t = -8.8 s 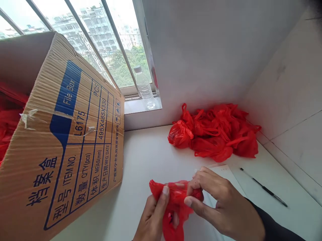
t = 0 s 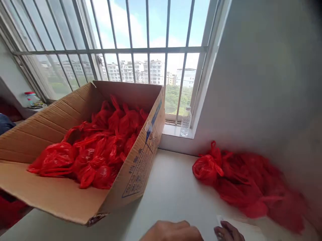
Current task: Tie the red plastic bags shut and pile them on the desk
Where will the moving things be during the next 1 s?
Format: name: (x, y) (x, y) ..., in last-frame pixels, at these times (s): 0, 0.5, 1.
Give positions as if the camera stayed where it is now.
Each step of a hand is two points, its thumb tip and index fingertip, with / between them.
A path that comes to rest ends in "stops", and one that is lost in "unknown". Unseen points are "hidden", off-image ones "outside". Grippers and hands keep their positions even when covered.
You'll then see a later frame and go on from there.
red plastic bag: (206, 169) (204, 162) (205, 165)

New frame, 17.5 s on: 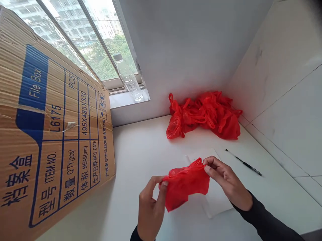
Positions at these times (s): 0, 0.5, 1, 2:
red plastic bag: (185, 183) (173, 189) (175, 191) (166, 211)
left hand: (166, 183)/(169, 180) (159, 193)/(160, 189) (151, 193)/(152, 189) (145, 212)/(142, 215)
right hand: (207, 167)/(206, 173) (191, 183)/(190, 187) (193, 175)/(188, 168) (178, 195)/(172, 181)

